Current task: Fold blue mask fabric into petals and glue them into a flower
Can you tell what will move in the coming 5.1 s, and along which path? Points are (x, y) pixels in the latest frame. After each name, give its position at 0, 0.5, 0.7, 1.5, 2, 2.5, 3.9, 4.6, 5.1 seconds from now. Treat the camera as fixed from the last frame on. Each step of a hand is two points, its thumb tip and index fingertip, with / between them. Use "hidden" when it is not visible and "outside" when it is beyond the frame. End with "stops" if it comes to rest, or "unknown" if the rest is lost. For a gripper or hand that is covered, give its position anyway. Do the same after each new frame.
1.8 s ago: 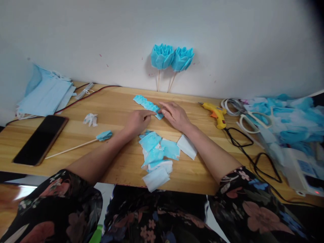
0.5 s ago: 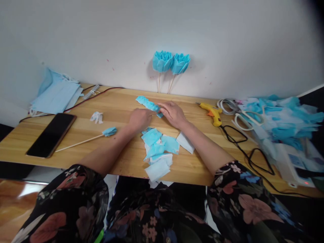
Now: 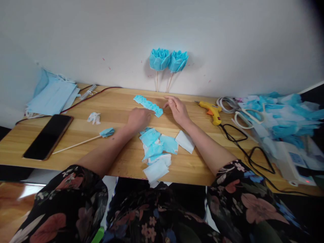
right hand: (170, 99)/(162, 98) (163, 104)/(157, 102) (166, 101)/(160, 98) (164, 103)/(158, 100) (166, 102)/(160, 99) (160, 107)/(156, 103) (161, 107)/(156, 108) (160, 109)/(157, 114) (173, 97)/(165, 102)

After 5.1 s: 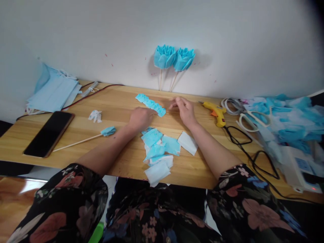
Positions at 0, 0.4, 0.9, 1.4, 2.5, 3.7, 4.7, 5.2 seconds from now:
blue and white mask fabric square: hidden hidden hidden hidden hidden (164, 151) (177, 121) (173, 124)
left hand: (150, 114)/(156, 113) (148, 114)/(156, 113) (144, 109)/(151, 106) (148, 112)/(155, 109) (142, 102)/(145, 96) (145, 104)/(149, 102) (165, 119)/(166, 121) (169, 134)/(170, 128)
right hand: (177, 97)/(169, 101) (172, 101)/(172, 99) (173, 102)/(174, 103) (254, 202)/(247, 196) (193, 158)/(187, 162) (159, 165)/(157, 158) (181, 116)/(179, 113) (179, 116)/(177, 112)

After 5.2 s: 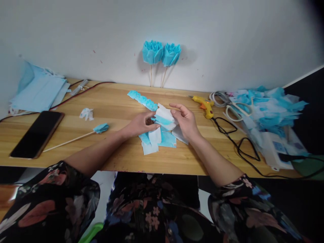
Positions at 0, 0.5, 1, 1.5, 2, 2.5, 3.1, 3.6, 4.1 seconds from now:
blue and white mask fabric square: (165, 117) (159, 115) (174, 105) (174, 105) (167, 99) (170, 100) (169, 102) (166, 102) (163, 105)
left hand: (161, 126)/(162, 121) (159, 121)/(158, 121) (159, 125)/(158, 127) (159, 120)/(153, 125) (155, 112)/(152, 117) (152, 108)/(156, 112) (168, 107)/(163, 112) (161, 106)/(157, 112) (159, 104)/(155, 109)
right hand: (170, 109)/(168, 106) (164, 119)/(163, 117) (181, 104)/(180, 109) (182, 103)/(180, 109) (175, 95)/(175, 101) (179, 97)/(177, 104) (177, 99)/(174, 104) (176, 99)/(173, 104) (170, 103)/(167, 103)

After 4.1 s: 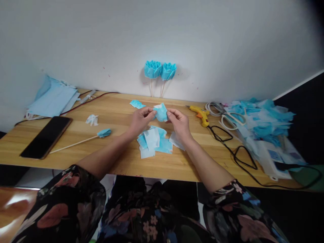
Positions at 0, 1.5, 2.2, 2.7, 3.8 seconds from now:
blue and white mask fabric square: (160, 113) (162, 121) (164, 119) stops
left hand: (157, 112)/(153, 117) (160, 120)/(158, 125) (162, 118)/(158, 122) (162, 117)/(159, 120) (159, 114)/(158, 116)
right hand: (167, 111)/(164, 112) (166, 115)/(163, 117) (171, 110)/(167, 111) (172, 107)/(166, 103) (162, 120)/(159, 105)

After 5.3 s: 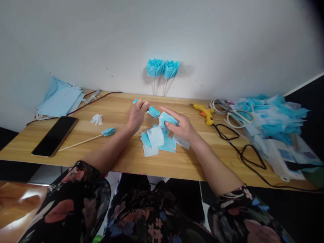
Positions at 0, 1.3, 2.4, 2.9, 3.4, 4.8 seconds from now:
left hand: (148, 104)/(149, 110) (95, 115)/(92, 114) (93, 109)/(93, 103) (109, 110)/(108, 99) (89, 104)/(89, 107) (93, 119)/(92, 120)
right hand: (166, 123)/(159, 108) (168, 116)/(164, 106) (167, 116)/(163, 108) (171, 111)/(166, 107) stops

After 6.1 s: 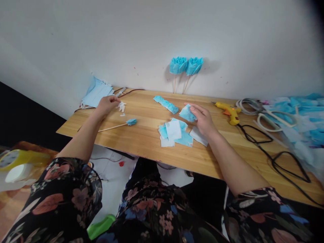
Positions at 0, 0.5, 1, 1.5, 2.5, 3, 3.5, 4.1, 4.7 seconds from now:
blue and white mask fabric square: (187, 113) (187, 114) (187, 113) (187, 113) (190, 111) (197, 112) (188, 108) (186, 102) (187, 102)
clump of small white scraps: (122, 107) (121, 108) (121, 106) (117, 105) (118, 116) stops
left hand: (120, 104)/(120, 103) (119, 100)/(120, 104) (120, 103)/(120, 102) (117, 104)/(120, 101) (127, 97)/(127, 93) (192, 115)/(191, 114) (189, 110)/(183, 114) (184, 98)/(178, 112) (187, 109)/(177, 114)
right hand: (189, 107)/(184, 105) (189, 107)/(184, 105) (189, 108)/(184, 105) (189, 108)/(183, 105) (193, 104)/(186, 103) (201, 99)/(193, 101) (202, 99)/(189, 98) (192, 104)/(191, 111) (193, 103)/(190, 109)

